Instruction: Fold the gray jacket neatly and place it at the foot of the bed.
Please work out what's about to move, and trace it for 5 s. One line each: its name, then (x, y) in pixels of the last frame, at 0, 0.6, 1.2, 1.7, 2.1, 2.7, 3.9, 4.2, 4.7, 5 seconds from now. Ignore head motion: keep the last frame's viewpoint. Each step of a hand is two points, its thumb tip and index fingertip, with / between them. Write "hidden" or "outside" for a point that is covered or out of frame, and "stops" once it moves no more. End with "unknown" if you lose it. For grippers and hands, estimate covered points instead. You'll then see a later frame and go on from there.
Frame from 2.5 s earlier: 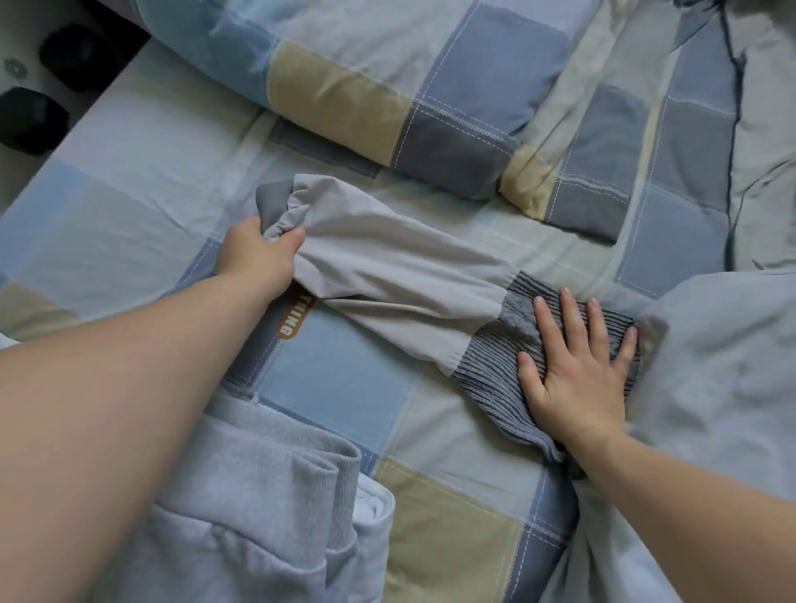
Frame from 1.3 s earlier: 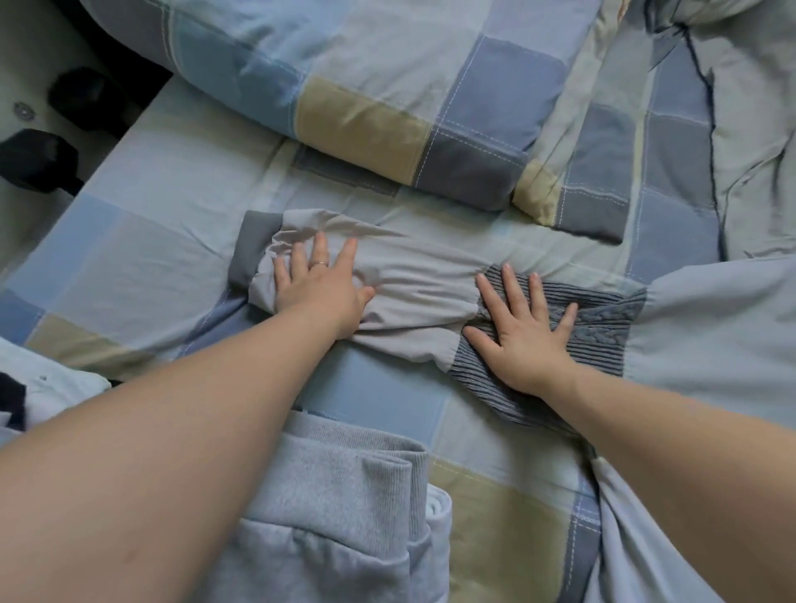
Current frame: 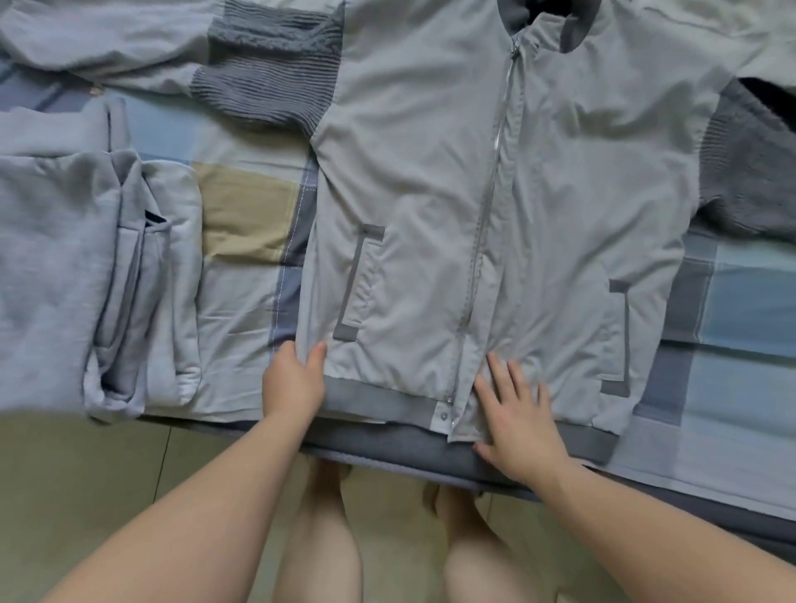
gray zip-up jacket: (498, 205) (489, 227) (483, 225) (454, 178) (351, 53) (309, 63) (653, 228) (722, 187) (695, 90) (665, 109)
left hand: (318, 340)/(309, 358) (312, 361)/(302, 369) (300, 374)/(280, 359) (180, 88)/(171, 73) (76, 35)/outside outside outside outside outside outside
right hand: (477, 453)/(479, 374) (504, 433)/(498, 416) (476, 421)/(474, 403) (326, 175)/(338, 134) (218, 97)/(220, 58) (179, 8)/(195, 13) outside outside outside outside

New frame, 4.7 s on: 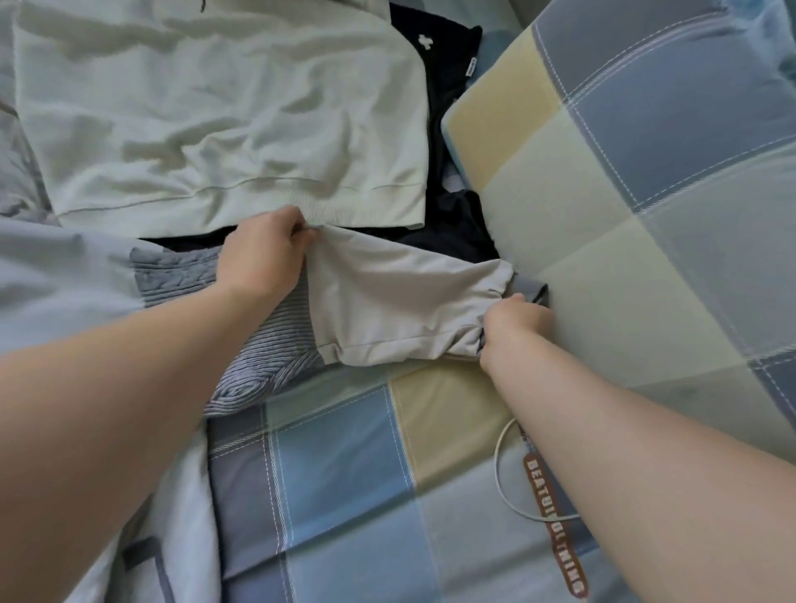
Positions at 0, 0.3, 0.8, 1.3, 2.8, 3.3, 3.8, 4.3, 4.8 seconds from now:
gray zip-up jacket: (87, 298) (29, 344) (86, 445) (87, 403) outside outside outside outside outside
left hand: (309, 229)/(299, 235) (286, 288)/(284, 253) (135, 298)/(116, 251) (65, 293)/(49, 244) outside outside outside outside outside
right hand: (510, 305)/(506, 311) (402, 315)/(431, 264) (356, 303)/(383, 263) (202, 277)/(229, 240) outside outside outside outside outside

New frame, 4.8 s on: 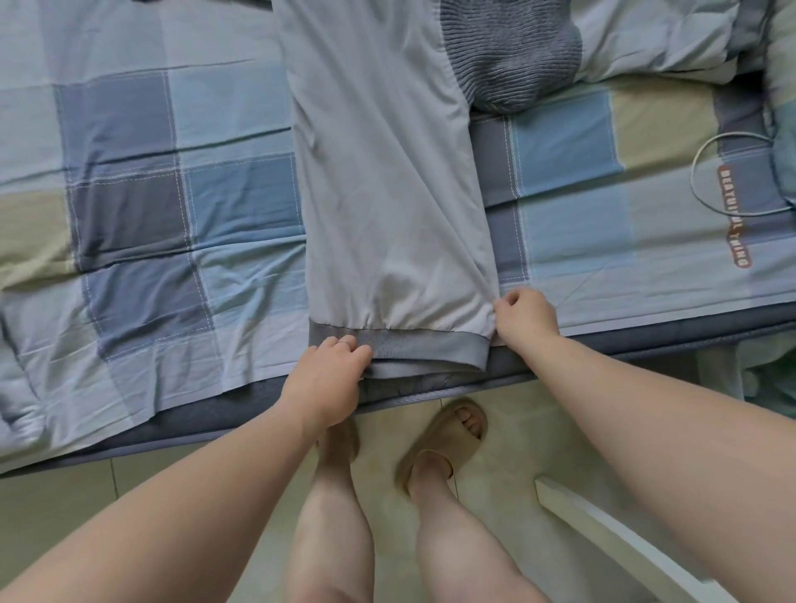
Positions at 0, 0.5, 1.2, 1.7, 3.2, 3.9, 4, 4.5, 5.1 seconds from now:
gray zip-up jacket: (386, 137) (366, 122) (378, 112) (392, 71) (413, 93) (371, 152) (364, 151) (385, 162) (383, 152)
left hand: (343, 377)/(358, 366) (360, 228)/(360, 187) (367, 141)/(365, 98) (519, 90)/(516, 46) outside (123, 93)/(110, 59) (164, 95)/(149, 27) (332, 159)/(334, 131) (352, 108)/(330, 72)
right hand: (499, 298)/(502, 311) (381, 230)/(386, 186) (408, 136)/(417, 90) (600, 76)/(607, 56) outside (334, 82)/(338, 53) (344, 83)/(349, 56) (434, 112)/(434, 77) (357, 32)/outside

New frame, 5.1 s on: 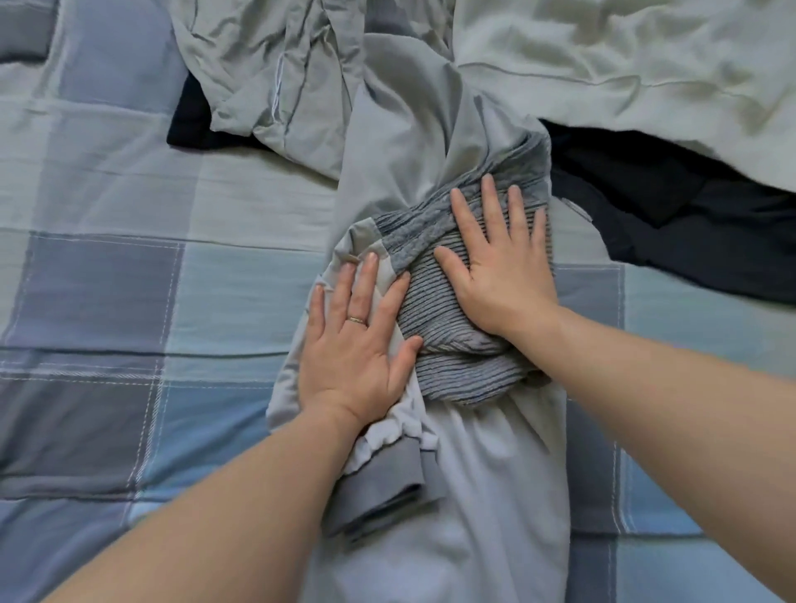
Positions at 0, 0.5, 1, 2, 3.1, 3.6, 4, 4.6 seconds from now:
gray zip-up jacket: (435, 342) (444, 352) (429, 350) (430, 364) outside (419, 469) (407, 405) (403, 398)
left hand: (412, 336)/(395, 278) (412, 332)/(397, 271) (410, 330)/(393, 272) outside/(298, 602) outside (220, 385)/(224, 394) (385, 390)/(370, 323) (368, 409)/(297, 343)
right hand: (443, 246)/(462, 189) (391, 159)/(402, 116) (440, 302)/(464, 241) outside unknown

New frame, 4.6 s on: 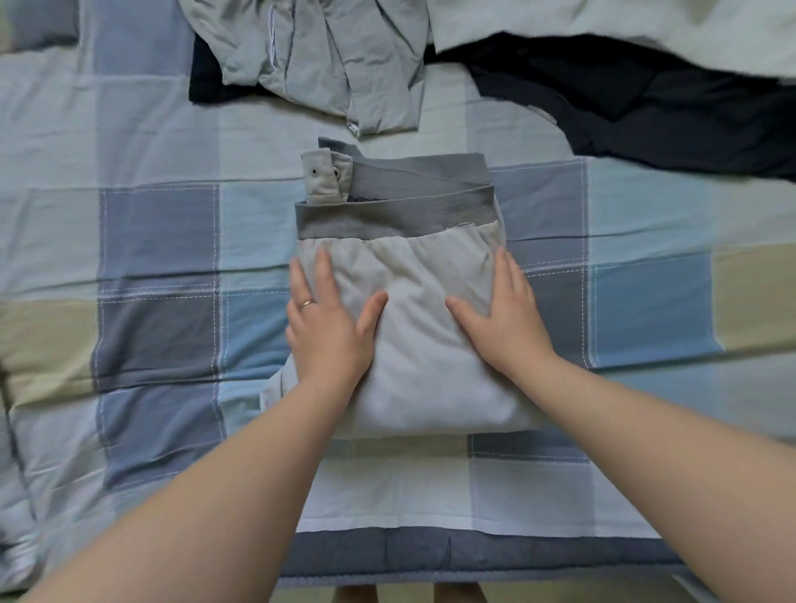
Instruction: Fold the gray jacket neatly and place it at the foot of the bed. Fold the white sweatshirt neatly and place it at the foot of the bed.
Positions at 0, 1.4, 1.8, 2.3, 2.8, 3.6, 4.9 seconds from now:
gray zip-up jacket: (413, 305) hidden hidden outside outside outside hidden

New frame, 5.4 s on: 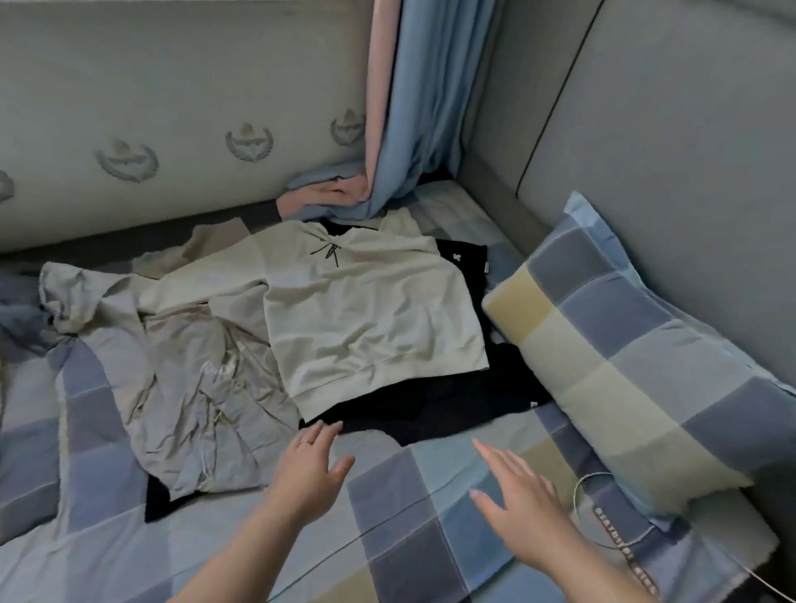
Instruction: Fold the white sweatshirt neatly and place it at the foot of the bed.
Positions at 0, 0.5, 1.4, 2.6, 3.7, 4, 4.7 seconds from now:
white sweatshirt: (367, 317) (367, 317) (340, 304) hidden hidden hidden outside
left hand: (350, 446)/(337, 413) (387, 381)/(378, 351) (336, 321)/(339, 325) unknown
right hand: (472, 482)/(475, 431) (411, 376)/(412, 345) (413, 317)/(408, 325) unknown

